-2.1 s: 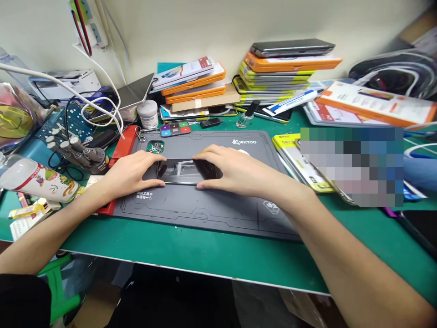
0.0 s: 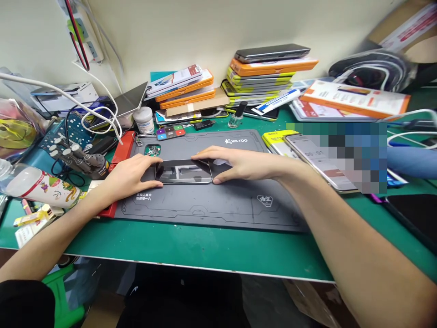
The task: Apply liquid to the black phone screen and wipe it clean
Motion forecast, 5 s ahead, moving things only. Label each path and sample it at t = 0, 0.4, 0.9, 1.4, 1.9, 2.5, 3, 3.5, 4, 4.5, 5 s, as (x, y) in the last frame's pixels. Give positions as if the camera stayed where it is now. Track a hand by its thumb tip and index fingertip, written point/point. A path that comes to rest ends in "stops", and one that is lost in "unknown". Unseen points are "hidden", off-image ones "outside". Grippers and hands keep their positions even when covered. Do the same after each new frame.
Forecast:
white cleaning wipe: (236, 152) (236, 152) (236, 152) (236, 152) (236, 152) (218, 159) (195, 171) (192, 167) (197, 167) (200, 168) (198, 165)
right hand: (213, 181)/(190, 160) (199, 174)/(188, 160) (195, 173)/(187, 161) (193, 160)/(189, 162) (195, 154)/(189, 156) (220, 159)/(221, 159) (200, 168)/(206, 170) (194, 163)/(205, 161) (192, 162)/(205, 161) (197, 164)/(210, 164) (194, 163)/(204, 163)

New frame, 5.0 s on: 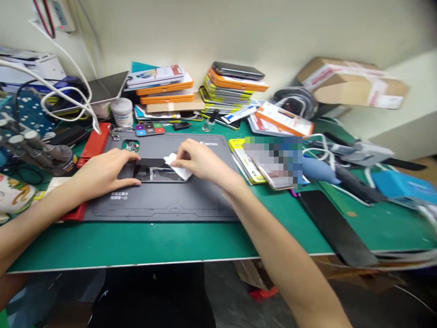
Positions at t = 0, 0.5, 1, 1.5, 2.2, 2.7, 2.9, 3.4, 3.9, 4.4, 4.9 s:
black smartphone: (160, 170) (158, 169) (159, 172) (151, 174) (144, 182) (148, 181) (152, 181) (155, 182) (156, 184) (153, 182) (156, 181)
white cleaning wipe: (178, 166) (175, 168) (170, 167) (160, 169) (131, 174) (136, 172) (149, 169) (158, 172) (155, 175) (162, 191) (182, 189)
left hand: (142, 182)/(137, 160) (142, 181)/(138, 158) (141, 184)/(138, 162) (141, 186)/(139, 162) (119, 151)/(123, 148) (123, 160)/(126, 161) (125, 161)/(126, 163) (128, 164)/(128, 166) (131, 166)/(130, 168) (132, 167)/(129, 170) (133, 169)/(130, 171)
right hand: (172, 164)/(181, 163) (168, 166)/(175, 165) (168, 162)/(173, 163) (158, 164)/(164, 166) (132, 167)/(138, 168) (131, 164)/(142, 166) (144, 165)/(156, 165) (150, 167)/(162, 167) (148, 169)/(159, 168) (160, 185)/(155, 169) (174, 183)/(174, 156)

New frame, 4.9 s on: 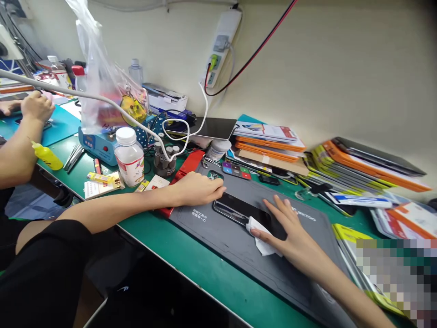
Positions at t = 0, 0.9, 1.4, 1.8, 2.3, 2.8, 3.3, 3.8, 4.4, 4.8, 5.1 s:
black smartphone: (241, 212) (237, 212) (242, 210) (247, 206) (264, 210) (261, 208) (254, 210) (258, 203) (271, 207) (271, 207) (276, 211)
white cleaning wipe: (262, 236) (221, 202) (239, 220) (243, 213) (265, 212) (236, 189) (227, 190) (223, 193) (246, 199) (257, 200) (288, 208)
left hand: (223, 190)/(212, 189) (215, 190)/(208, 188) (222, 196)/(213, 194) (220, 190)/(209, 190) (221, 195)/(210, 186) (219, 185)/(205, 184) (217, 183)/(206, 181) (217, 180)/(204, 179) (218, 181)/(203, 178) (219, 184)/(206, 183) (230, 206)/(237, 195)
right hand: (250, 224)/(258, 197) (216, 197)/(236, 171) (233, 216)/(244, 184) (242, 208)/(253, 185) (258, 204)/(271, 184) (222, 183)/(235, 164) (214, 184)/(228, 163) (212, 189)/(224, 164) (237, 196)/(249, 172) (253, 194)/(254, 183) (287, 196)/(274, 191)

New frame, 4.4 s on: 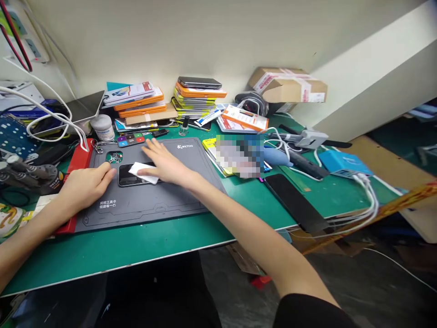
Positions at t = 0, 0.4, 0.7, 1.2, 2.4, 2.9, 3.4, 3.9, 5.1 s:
black smartphone: (139, 175) (139, 175) (148, 175) stops
white cleaning wipe: (144, 172) (152, 166) (172, 160) (167, 163) (172, 158) stops
left hand: (115, 172)/(107, 176) (117, 174)/(111, 179) (133, 187)/(136, 174) (134, 189)/(137, 174) (125, 185)/(136, 174) (125, 183)/(136, 174) (125, 184)/(135, 174) (126, 184)/(136, 174) (125, 178)/(136, 171)
right hand: (139, 174)/(141, 147) (150, 164)/(150, 154) (168, 152)/(161, 153) (171, 160)/(161, 164) (154, 183)/(149, 172) (153, 183)/(149, 171) (154, 184)/(149, 170) (154, 182)/(149, 170) (153, 174)/(151, 169)

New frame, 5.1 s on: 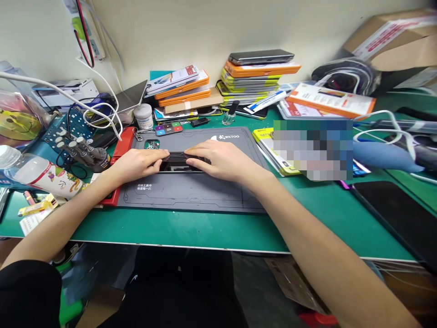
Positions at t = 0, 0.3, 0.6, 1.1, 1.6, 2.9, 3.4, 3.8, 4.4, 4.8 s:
black smartphone: (180, 164) (180, 164) (180, 164) (180, 164) (180, 164) (180, 164) (179, 160) (177, 161) (173, 174) (176, 173)
white cleaning wipe: (214, 138) (214, 138) (214, 138) (214, 138) (214, 138) (214, 138) (218, 146) (224, 137) (177, 182) (181, 173)
clear screen protector: (178, 158) (178, 154) (179, 151) (178, 149) (179, 140) (176, 142) (171, 144) stops
left hand: (159, 162)/(169, 157) (161, 155)/(168, 152) (162, 152)/(169, 150) (164, 155)/(167, 146) (162, 132)/(167, 146) (150, 133)/(153, 128) (168, 168)/(165, 155) (167, 173)/(169, 152) (167, 187)/(171, 167) (169, 187)/(173, 164)
right hand: (187, 161)/(185, 156) (189, 154)/(184, 156) (188, 148)/(185, 149) (188, 150)/(186, 137) (190, 133)/(187, 148) (205, 135)/(203, 135) (217, 142)/(217, 142) (223, 128)/(223, 131) (200, 195)/(190, 186) (191, 186)/(190, 168)

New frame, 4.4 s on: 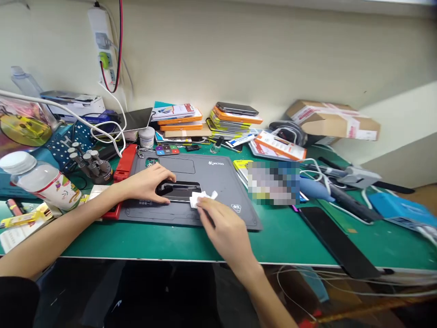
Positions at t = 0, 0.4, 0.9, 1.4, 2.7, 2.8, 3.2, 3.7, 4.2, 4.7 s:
white cleaning wipe: (201, 199) (199, 192) (199, 183) (210, 185) (210, 185) (210, 185) hidden hidden hidden hidden
small glass bottle with black cap: (216, 146) (216, 146) (216, 146) (216, 146) (186, 171) (185, 171) (186, 173) (185, 182) (187, 186) (188, 191)
left hand: (170, 203)/(174, 184) (171, 203)/(175, 182) (172, 202)/(176, 180) (174, 184)/(174, 178) (188, 182)/(185, 177) (188, 182)/(184, 179) (189, 187)/(183, 184) (184, 191)/(183, 184) (191, 198)/(185, 193) (194, 204)/(187, 198)
right hand: (201, 212)/(192, 203) (193, 203)/(190, 187) (188, 202)/(184, 188) (226, 149)/(226, 146) (190, 166)/(186, 166) (189, 167)/(185, 166) (189, 171)/(185, 170) (185, 170)/(201, 183) (186, 172)/(203, 186) (188, 178)/(203, 189)

